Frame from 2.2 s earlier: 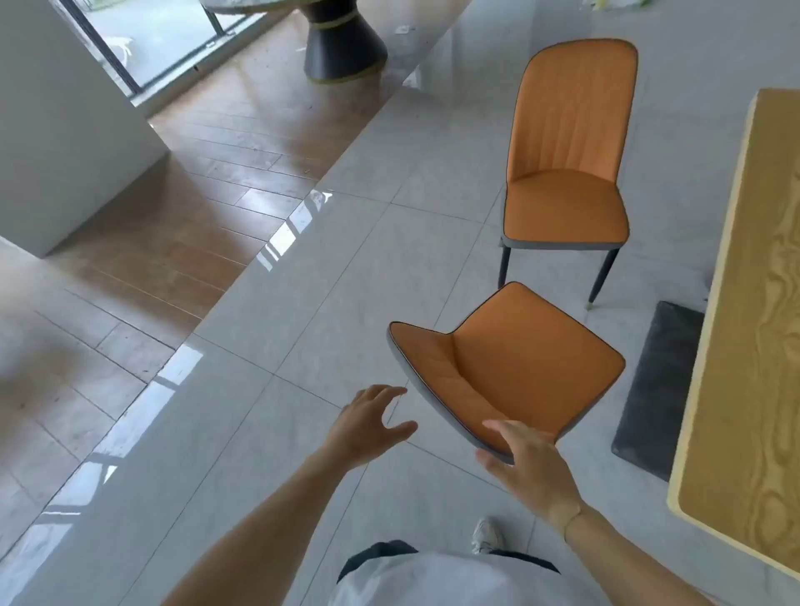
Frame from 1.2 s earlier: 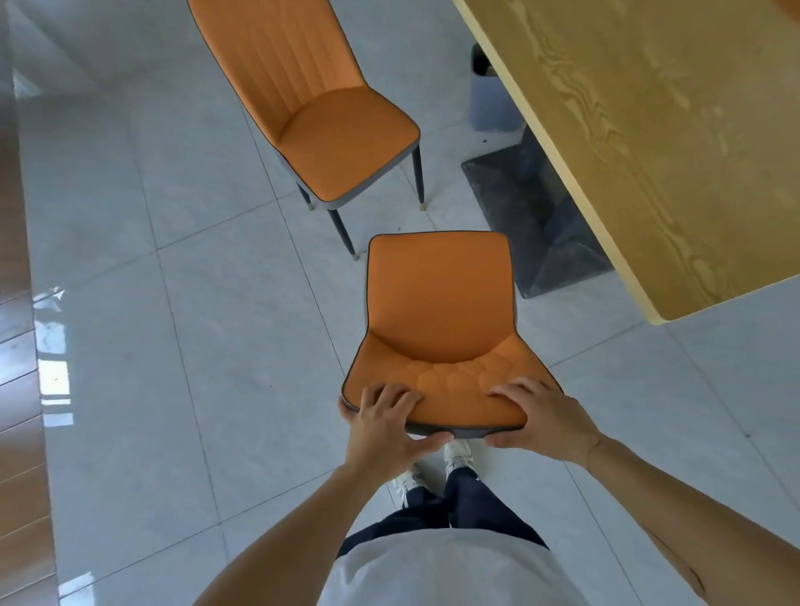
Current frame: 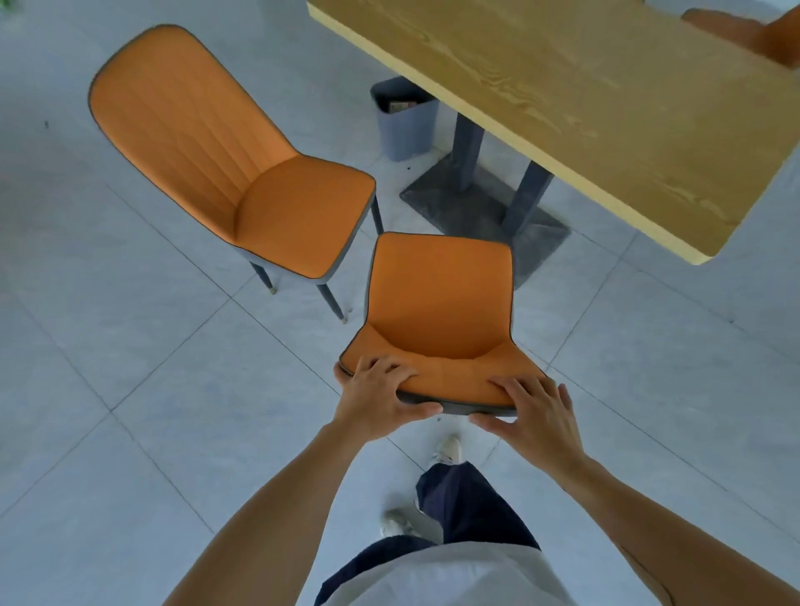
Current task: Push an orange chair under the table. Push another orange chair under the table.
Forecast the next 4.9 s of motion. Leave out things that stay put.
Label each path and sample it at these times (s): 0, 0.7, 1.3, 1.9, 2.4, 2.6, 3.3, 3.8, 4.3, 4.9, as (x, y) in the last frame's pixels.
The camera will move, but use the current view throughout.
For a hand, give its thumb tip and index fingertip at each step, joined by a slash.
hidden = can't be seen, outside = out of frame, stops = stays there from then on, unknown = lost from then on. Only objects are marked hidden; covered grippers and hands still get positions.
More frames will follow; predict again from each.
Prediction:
orange chair with grey back: (440, 325) (398, 281) (384, 274) (434, 243) (430, 242) (416, 236) (345, 178) stops
orange chair with grey back: (256, 187) (256, 187) (256, 187) (256, 187) (256, 187) (256, 187) (256, 187) (256, 187) (256, 187) (243, 167)
left hand: (439, 404)/(417, 372) (345, 336)/(348, 317) (319, 314)/(328, 296) (376, 264)/(385, 246) (328, 266)/(347, 233) (264, 261)/(277, 239) outside (24, 89)/(39, 81) (120, 61)/(142, 54) (122, 51)/(170, 65)
right hand: (473, 416)/(494, 385) (375, 355)/(414, 344) (341, 337)/(387, 334) (394, 287)/(434, 291) (383, 283)/(415, 280) (332, 252)/(365, 241) (20, 139)/(47, 137) (59, 77)/(83, 75) (117, 61)/(148, 65) (91, 74)/(130, 102)

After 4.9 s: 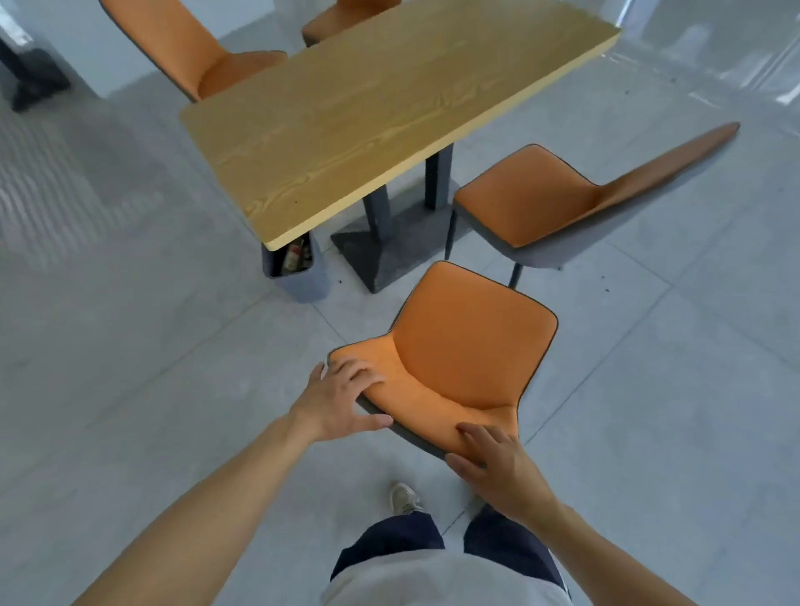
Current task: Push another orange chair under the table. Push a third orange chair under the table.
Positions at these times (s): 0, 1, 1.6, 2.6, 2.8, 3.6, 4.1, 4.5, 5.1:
orange chair with grey back: (452, 360) (431, 364) (435, 338) (434, 287) (429, 291) (394, 264) stops
left hand: (390, 416)/(381, 378) (402, 438)/(377, 402) (485, 393)/(438, 387) (476, 329)/(451, 316) (419, 351)/(404, 346) (61, 356)/(57, 349) outside outside outside
right hand: (447, 452)/(458, 423) (429, 452)/(451, 418) (515, 382)/(501, 346) (515, 306)/(503, 287) (463, 326)/(456, 309) (117, 299)/(124, 287) (10, 217)/(15, 210) outside outside

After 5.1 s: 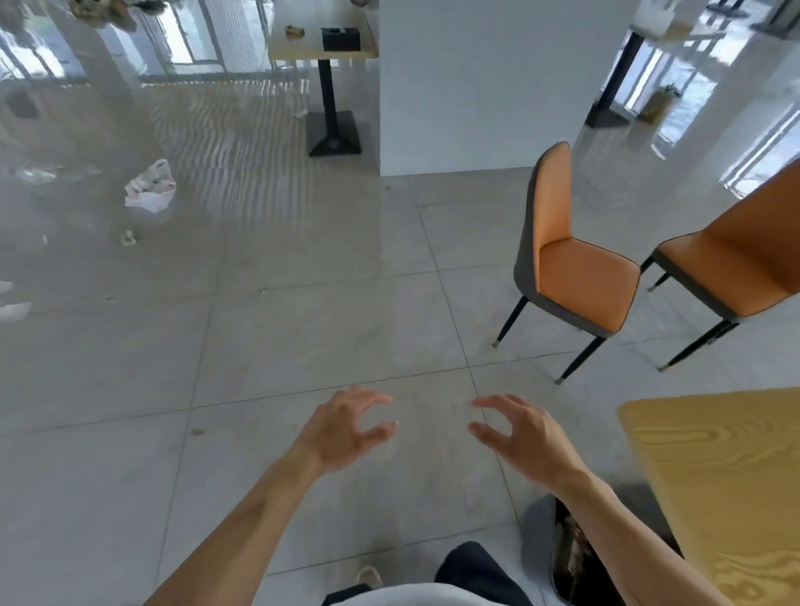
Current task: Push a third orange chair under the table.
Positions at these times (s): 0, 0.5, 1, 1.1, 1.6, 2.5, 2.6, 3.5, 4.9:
orange chair with grey back: (572, 256) (572, 256) (572, 256) (572, 256) (572, 256) (574, 231) (573, 224) (573, 213) (666, 225)
left hand: (392, 420)/(389, 394) (432, 262)/(426, 261) (441, 180)/(438, 186) (441, 166)/(439, 173) (467, 130)/(469, 141) (547, 142)/(559, 149) (546, 143)/(560, 151) (548, 150)/(563, 165) (654, 178)/(668, 203)
right hand: (470, 423)/(471, 399) (479, 272)/(481, 264) (482, 184)/(485, 181) (480, 171)/(484, 169) (498, 142)/(506, 145) (541, 161)/(551, 169) (541, 160)/(551, 169) (544, 153)/(553, 177) (640, 182)/(639, 205)

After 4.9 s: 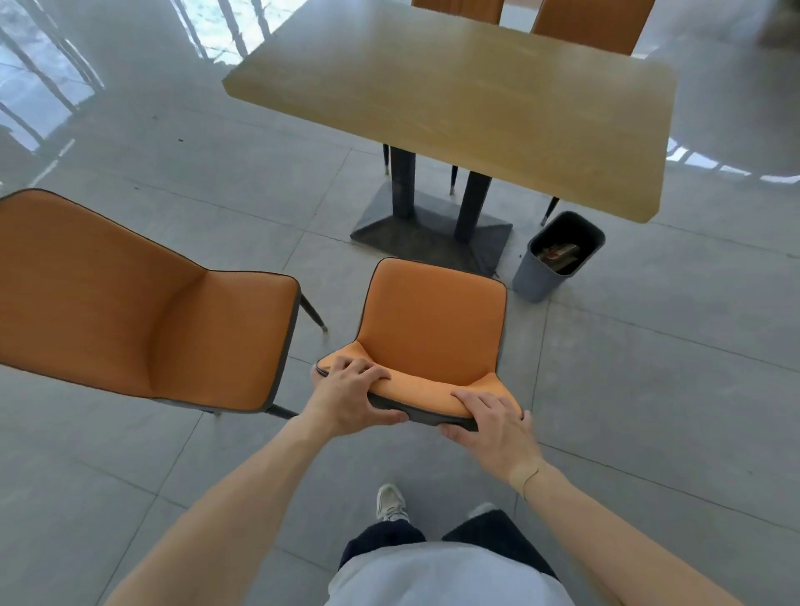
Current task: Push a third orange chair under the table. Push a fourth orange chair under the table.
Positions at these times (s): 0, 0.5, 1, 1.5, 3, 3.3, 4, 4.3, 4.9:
orange chair with grey back: (428, 344) (439, 306) (439, 298) (452, 298) stops
left hand: (406, 410)/(389, 372) (421, 337)/(407, 309) (418, 319)/(402, 290) (357, 347)/(348, 316) outside outside outside outside outside
right hand: (442, 417)/(456, 387) (453, 347)/(464, 325) (445, 330)/(458, 309) (376, 326)/(389, 290) outside outside outside outside outside

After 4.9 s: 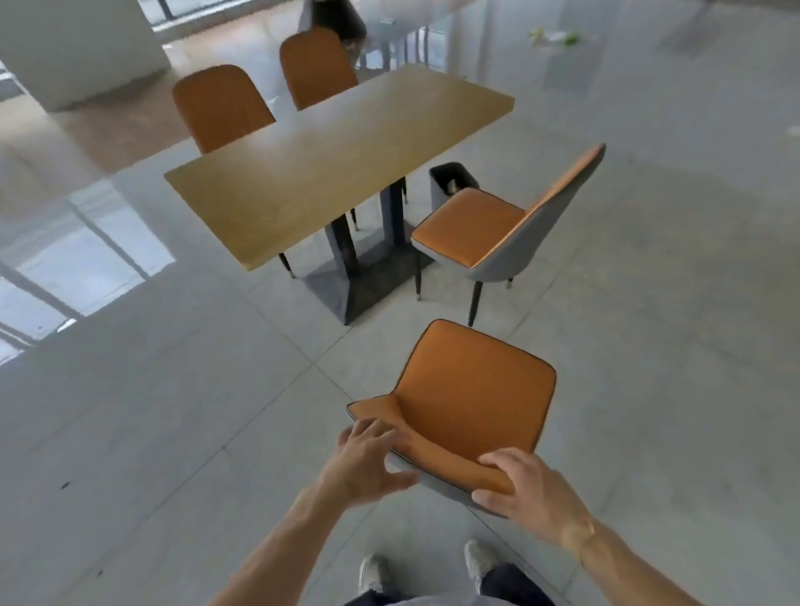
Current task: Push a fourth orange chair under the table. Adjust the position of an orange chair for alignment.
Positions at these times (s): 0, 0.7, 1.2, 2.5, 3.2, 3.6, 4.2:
orange chair with grey back: (462, 406) (456, 411) (454, 409) (426, 320) (442, 271) stops
left hand: (418, 473)/(410, 434) (403, 464)/(398, 423) (431, 479)/(408, 442) (465, 336)/(430, 342) (488, 275)/(455, 293) (488, 278)/(454, 293) (454, 298)/(429, 314)
right hand: (471, 491)/(478, 456) (432, 487)/(468, 468) (467, 490)/(489, 462) (488, 324)/(480, 308) (504, 262)/(488, 258) (505, 265)/(488, 259) (477, 270)/(468, 272)

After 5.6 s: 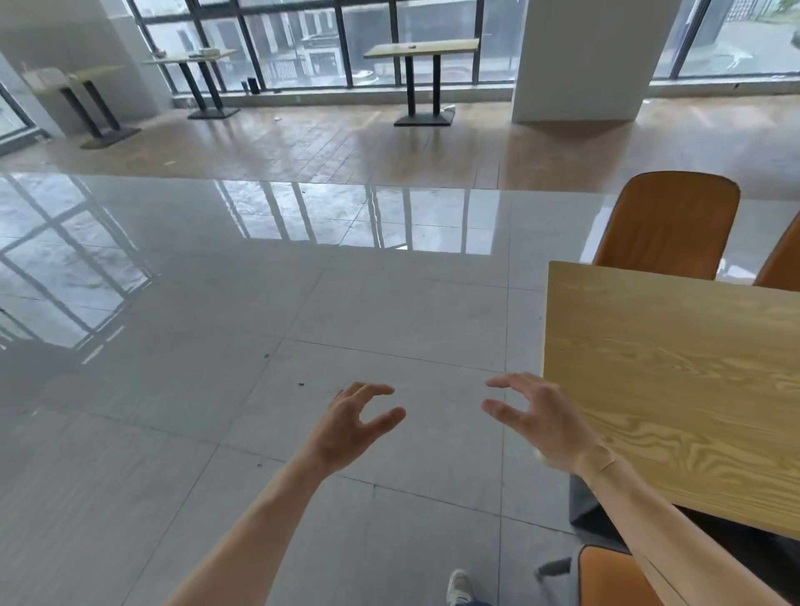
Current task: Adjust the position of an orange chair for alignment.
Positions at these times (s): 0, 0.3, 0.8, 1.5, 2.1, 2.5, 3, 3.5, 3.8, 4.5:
orange chair with grey back: (665, 227) (665, 227) (665, 227) (665, 227) (665, 227) (665, 227) (665, 227) (665, 227) (665, 227) (683, 229)
left hand: (401, 412)/(396, 390) (419, 337)/(413, 326) (407, 253)/(406, 253) (431, 194)/(434, 200) (495, 143)/(495, 151) (523, 122)/(525, 133) (577, 108)/(581, 120) (671, 111)/(676, 121) (714, 128)/(722, 139) (720, 164)/(726, 185)
right hand: (485, 403)/(486, 383) (483, 334)/(482, 323) (443, 253)/(449, 250) (463, 198)/(470, 199) (521, 148)/(527, 151) (547, 130)/(553, 134) (596, 113)/(604, 118) (684, 119)/(693, 128) (720, 135)/(731, 148) (694, 165)/(693, 178)

